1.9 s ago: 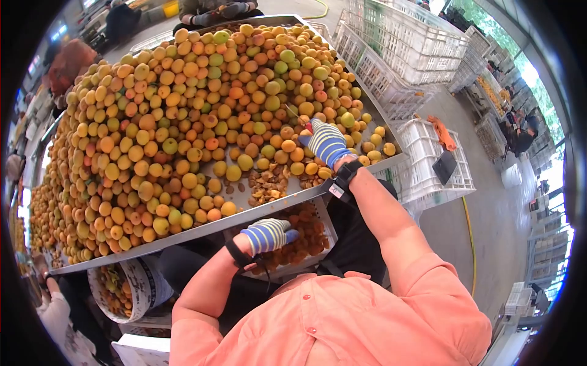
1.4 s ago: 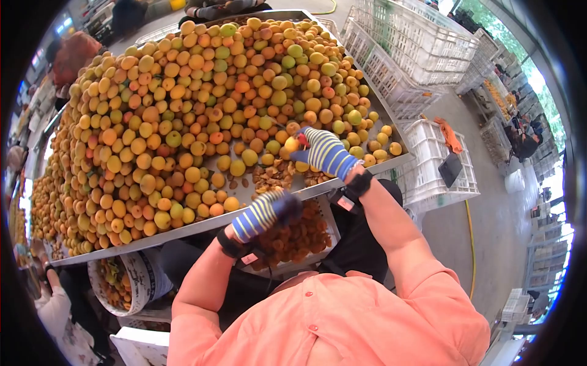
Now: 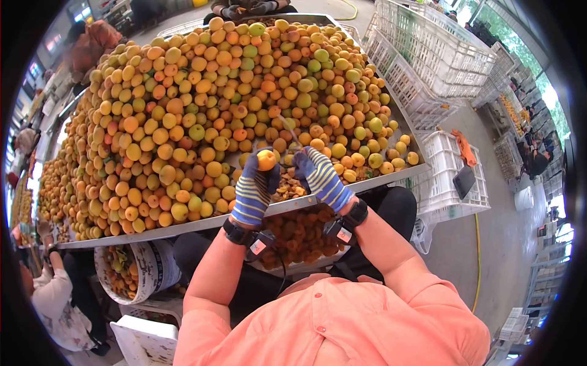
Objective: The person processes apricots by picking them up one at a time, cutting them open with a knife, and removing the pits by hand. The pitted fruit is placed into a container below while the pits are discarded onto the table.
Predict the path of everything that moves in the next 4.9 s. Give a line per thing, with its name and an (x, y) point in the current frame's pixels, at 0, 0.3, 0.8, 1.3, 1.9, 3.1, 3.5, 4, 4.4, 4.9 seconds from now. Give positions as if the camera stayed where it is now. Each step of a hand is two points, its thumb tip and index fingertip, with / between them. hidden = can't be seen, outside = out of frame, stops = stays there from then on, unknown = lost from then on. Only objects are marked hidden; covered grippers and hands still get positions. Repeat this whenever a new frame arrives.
curved knife with red handle: (295, 139) (283, 153) (285, 159) (280, 154) (279, 162) (280, 171) (284, 174) (285, 172) (277, 174) (288, 176)
yellow-orange apricot: (266, 160) (271, 166) (275, 170) (272, 163) (263, 158) (270, 163) (272, 166) (273, 163) (268, 166) (263, 164)
left hand: (252, 156)/(270, 154) (254, 154)/(277, 161) (261, 155)/(279, 167) (263, 151)/(276, 157) (243, 148)/(267, 159) (263, 156)/(274, 144) (277, 165)/(280, 151) (276, 163)/(276, 149) (266, 160)/(272, 153) (257, 162)/(263, 154)
right hand: (297, 157)/(294, 160) (287, 168)/(283, 168) (288, 171)/(289, 172) (292, 158)/(294, 180) (283, 179)/(282, 178) (284, 180)/(292, 180) (286, 185)/(294, 185) (287, 183)/(296, 182) (281, 183)/(288, 181) (293, 185)/(296, 202)

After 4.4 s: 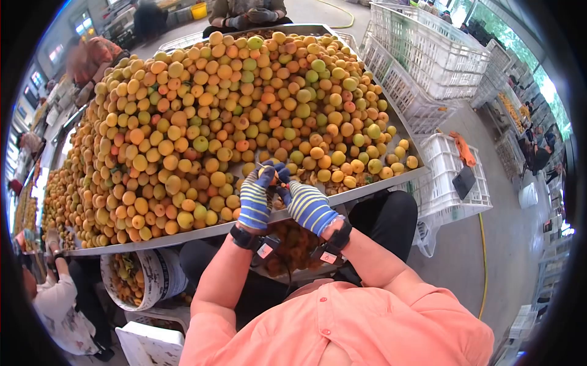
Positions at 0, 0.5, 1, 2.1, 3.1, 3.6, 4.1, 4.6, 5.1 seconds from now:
curved knife with red handle: (278, 182) (289, 184) (289, 157) (317, 130) (303, 137) (322, 136) (327, 128) (300, 129) (291, 129)
yellow-orange apricot: (269, 175) (264, 172) (272, 178) (284, 201) (287, 201) (288, 201) (286, 197) hidden hidden
left hand: (267, 169)/(272, 162) (259, 171)/(264, 163) (261, 178)/(274, 156) (270, 179)/(293, 185) (282, 181)/(289, 174) (280, 180)/(291, 185) (269, 174)/(287, 176) (271, 177)/(277, 175) (263, 170)/(271, 164)
right hand: (282, 191)/(289, 188) (293, 192)/(297, 208) (286, 173)/(297, 171) (295, 139)/(289, 153) (288, 144)/(280, 150) (313, 136)/(311, 158) (312, 132)/(307, 153) (286, 136)/(286, 157) (277, 133)/(277, 158)

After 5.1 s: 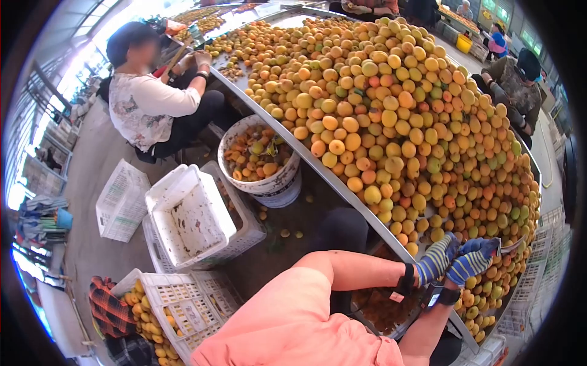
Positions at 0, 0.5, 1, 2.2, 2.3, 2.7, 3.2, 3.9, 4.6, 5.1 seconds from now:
curved knife with red handle: (504, 248) (494, 252) (467, 254) (479, 265) (484, 266) (466, 259) (473, 264) (467, 262) (469, 270) (455, 271)
orange apricot: hidden hidden hidden (470, 276) (474, 275) (459, 264) (459, 256) (457, 263) (457, 254) (459, 261)
left hand: (451, 238)/(459, 241) (453, 258)/(455, 257) (460, 238)/(461, 248) (420, 324)/(417, 316) (447, 310)/(437, 315) (460, 248)/(464, 257) (460, 246)/(464, 252) (462, 252)/(465, 257) (460, 242)/(464, 248) (464, 254)/(467, 251)
right hand: (497, 240)/(478, 251) (491, 245)/(479, 254) (462, 260)/(467, 252) (467, 276)/(471, 281) (468, 277)/(475, 279) (452, 274)/(472, 261) (464, 270)/(466, 270) (459, 274)/(454, 269) (472, 278)/(453, 287) (452, 278)/(443, 279)

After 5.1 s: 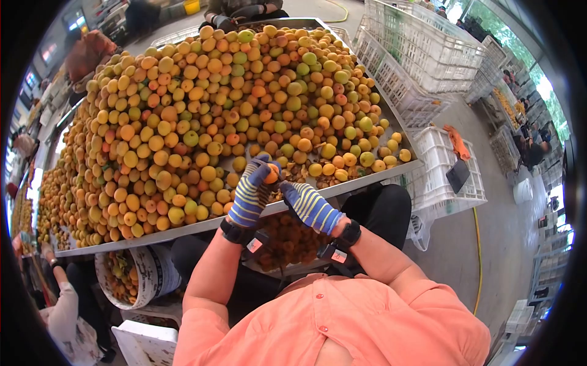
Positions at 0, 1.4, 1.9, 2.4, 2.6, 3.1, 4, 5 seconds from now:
curved knife with red handle: (280, 180) (278, 180) (278, 178) (277, 180) (283, 177) (294, 156) (304, 125) (317, 116)
orange apricot: (271, 173) (268, 173) (265, 170) (274, 174) (279, 170) (282, 177) (279, 194) (249, 162)
left hand: (262, 167)/(270, 157) (260, 165)/(268, 159) (266, 169)/(267, 160) (268, 167)/(277, 166) (270, 170)/(281, 166) (276, 178)/(283, 170) (261, 170)/(286, 174) (262, 155)/(250, 153)
right hand: (282, 189)/(283, 194) (279, 187)/(289, 193) (281, 186)/(292, 192) (280, 187)/(279, 193) (288, 183)/(287, 194) (290, 171)/(302, 170) (287, 131)/(283, 148) (307, 127)/(310, 132)

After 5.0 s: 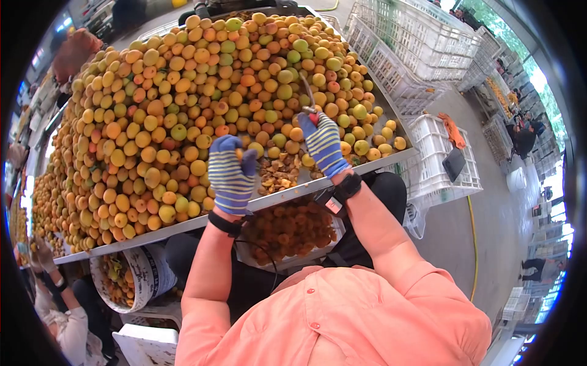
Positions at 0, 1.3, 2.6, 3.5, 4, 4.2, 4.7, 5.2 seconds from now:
curved knife with red handle: (310, 103) (279, 147) (266, 157) (270, 169) (269, 168) (270, 168) (273, 169) (276, 170)
left hand: (254, 147)/(241, 145) (248, 157)/(259, 146) (254, 158)/(258, 155) (255, 157)/(256, 144) (245, 157)/(267, 154) (252, 159)/(264, 150) (252, 156)/(270, 152) (246, 155)/(270, 154)
right hand: (300, 116)/(303, 121) (272, 160)/(280, 147) (277, 162)/(274, 180) (276, 182)/(284, 183) (272, 181)/(282, 180) (274, 181)/(284, 180) stops

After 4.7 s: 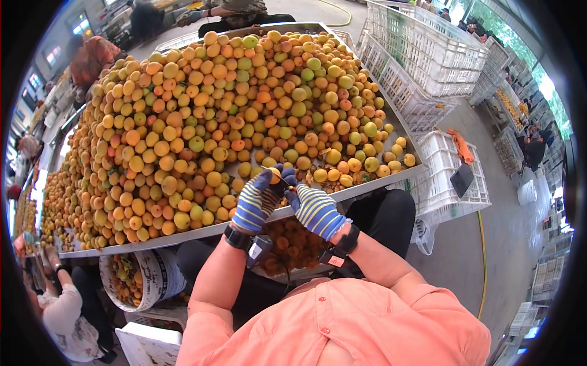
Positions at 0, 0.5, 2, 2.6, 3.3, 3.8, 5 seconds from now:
curved knife with red handle: (285, 183) (288, 184) (287, 172) (303, 121) (287, 119) (299, 114) (252, 163)
yellow apricot: (273, 176) (275, 174) (265, 173) (264, 188) (268, 187) (259, 181) hidden
left hand: (266, 170)/(283, 167) (261, 169)/(283, 169) (255, 171)/(257, 157) (254, 170)/(268, 174) (252, 169)/(266, 177) (239, 163)/(259, 168) (313, 231)/(317, 223)
right hand: (288, 195)/(297, 191) (288, 193)/(297, 191) (276, 177)/(289, 177) (288, 131)/(286, 146) (276, 124)/(273, 143) (283, 118)/(281, 134) (252, 171)/(260, 168)

